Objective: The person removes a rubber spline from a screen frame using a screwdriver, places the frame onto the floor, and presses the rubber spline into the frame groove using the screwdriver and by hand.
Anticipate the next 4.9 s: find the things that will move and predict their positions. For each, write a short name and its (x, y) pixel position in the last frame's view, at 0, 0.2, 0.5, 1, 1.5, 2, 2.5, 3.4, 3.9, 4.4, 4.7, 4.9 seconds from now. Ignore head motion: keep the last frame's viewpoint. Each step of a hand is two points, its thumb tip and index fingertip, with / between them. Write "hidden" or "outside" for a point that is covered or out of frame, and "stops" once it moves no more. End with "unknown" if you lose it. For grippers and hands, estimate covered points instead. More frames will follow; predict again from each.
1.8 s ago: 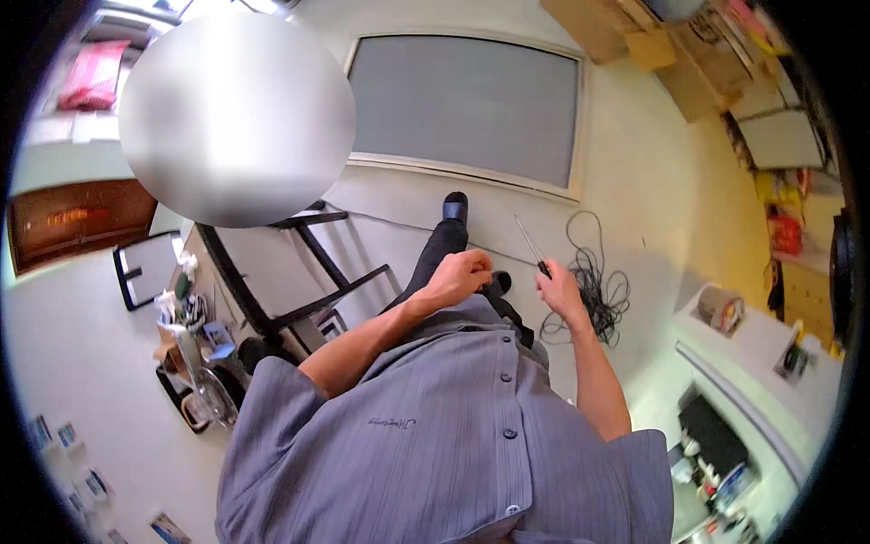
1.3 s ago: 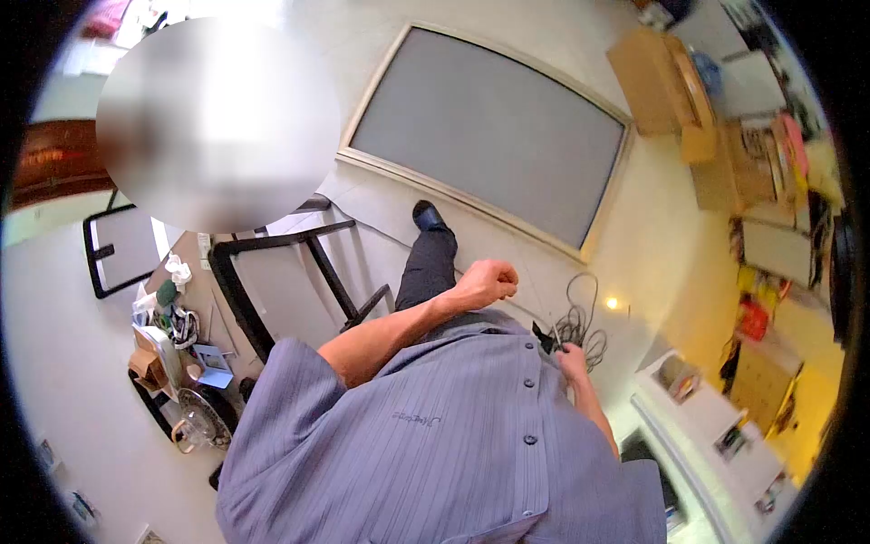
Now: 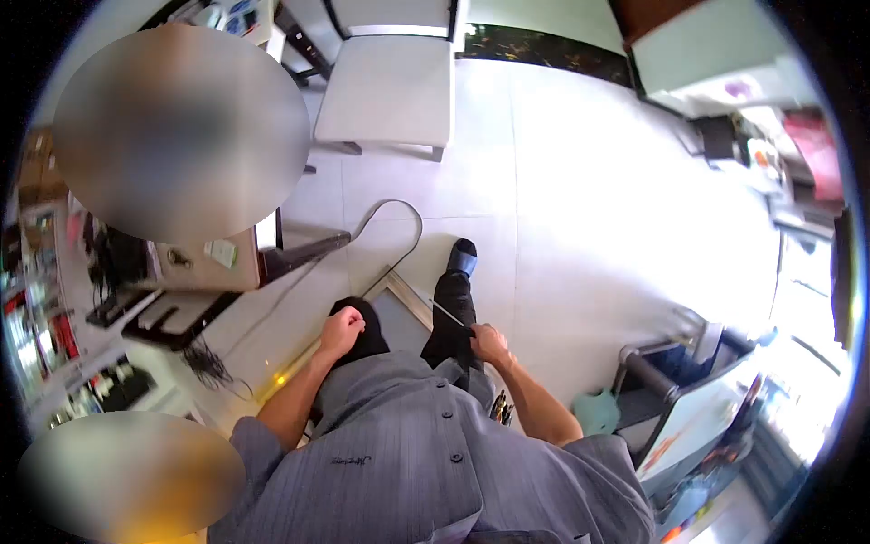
black-handled screwdriver: (459, 322) (501, 307) (510, 273) (535, 291) (489, 278) (372, 290) (368, 297) (366, 284) (363, 279) (348, 296) stops
left hand: (363, 321)/(358, 322) (420, 324)/(417, 322) (476, 348)/(475, 348) (513, 343)/(511, 344) (483, 338)/(483, 337) (375, 325)/(376, 323) (370, 321)/(370, 318) (370, 312)/(369, 308) (365, 298)/(364, 294) (353, 304)/(349, 301) stops
right hand: (467, 337)/(472, 331) (504, 318)/(505, 312) (523, 285)/(527, 279) (556, 281)/(548, 276) (504, 272)/(508, 262) (378, 284)/(370, 283) (373, 283)/(368, 286) (365, 271)/(360, 277) (365, 272)/(359, 278) (348, 298)/(346, 302) stops

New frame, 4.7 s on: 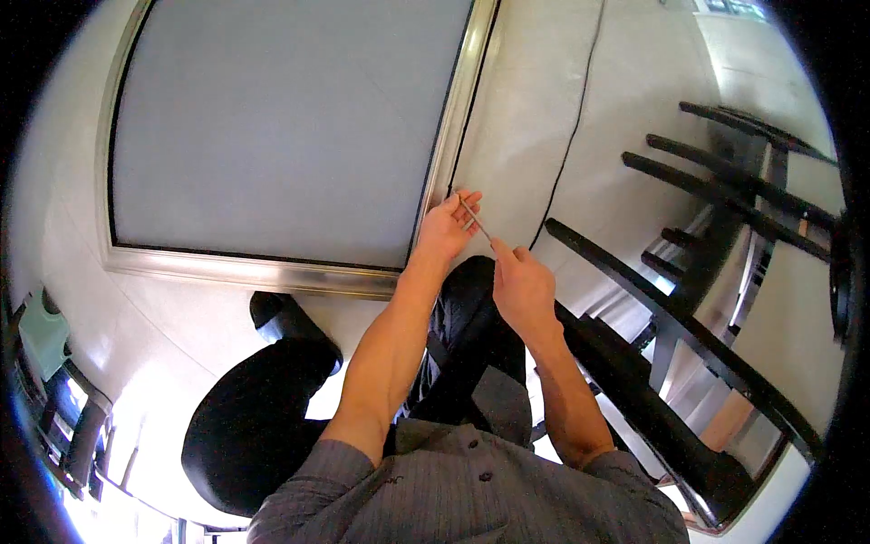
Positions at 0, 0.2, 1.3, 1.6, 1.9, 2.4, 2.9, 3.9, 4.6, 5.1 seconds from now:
black-handled screwdriver: (485, 233) (484, 230) (481, 204) (477, 197) (479, 196) (481, 195) (475, 205) (499, 193) (489, 194) (490, 196)
right hand: (501, 261)/(498, 245) (500, 257)/(496, 240) (498, 214)/(494, 214) (492, 208)/(487, 203) (479, 204)/(474, 202) (493, 208)/(492, 193) (482, 216)/(484, 209) (515, 204)/(513, 197) (515, 214)/(498, 198) (501, 198)/(499, 189)

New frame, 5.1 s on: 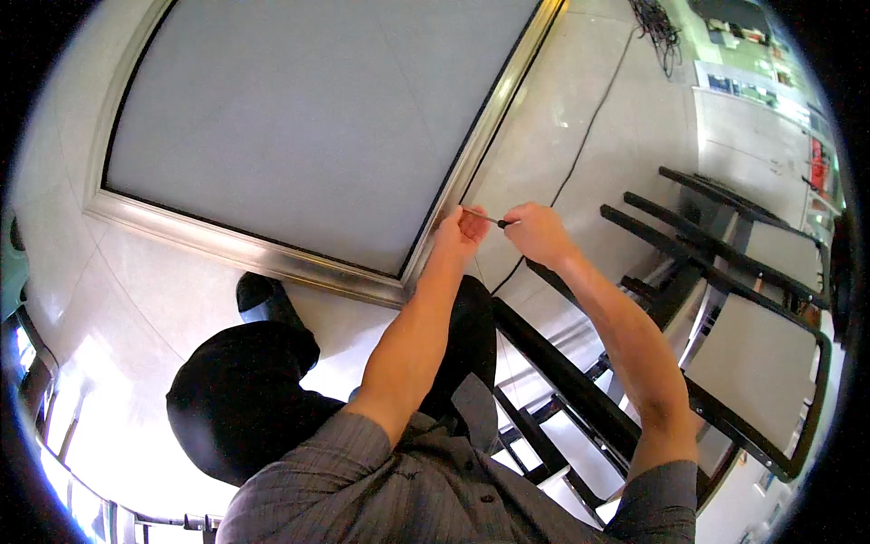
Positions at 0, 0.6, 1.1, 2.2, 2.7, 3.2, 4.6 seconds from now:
right hand: (510, 225)/(508, 217) (514, 247)/(510, 235) (509, 236)/(512, 225) (510, 239)/(509, 236) (511, 217)/(512, 214) (509, 231)/(507, 217) (502, 227)/(501, 221)

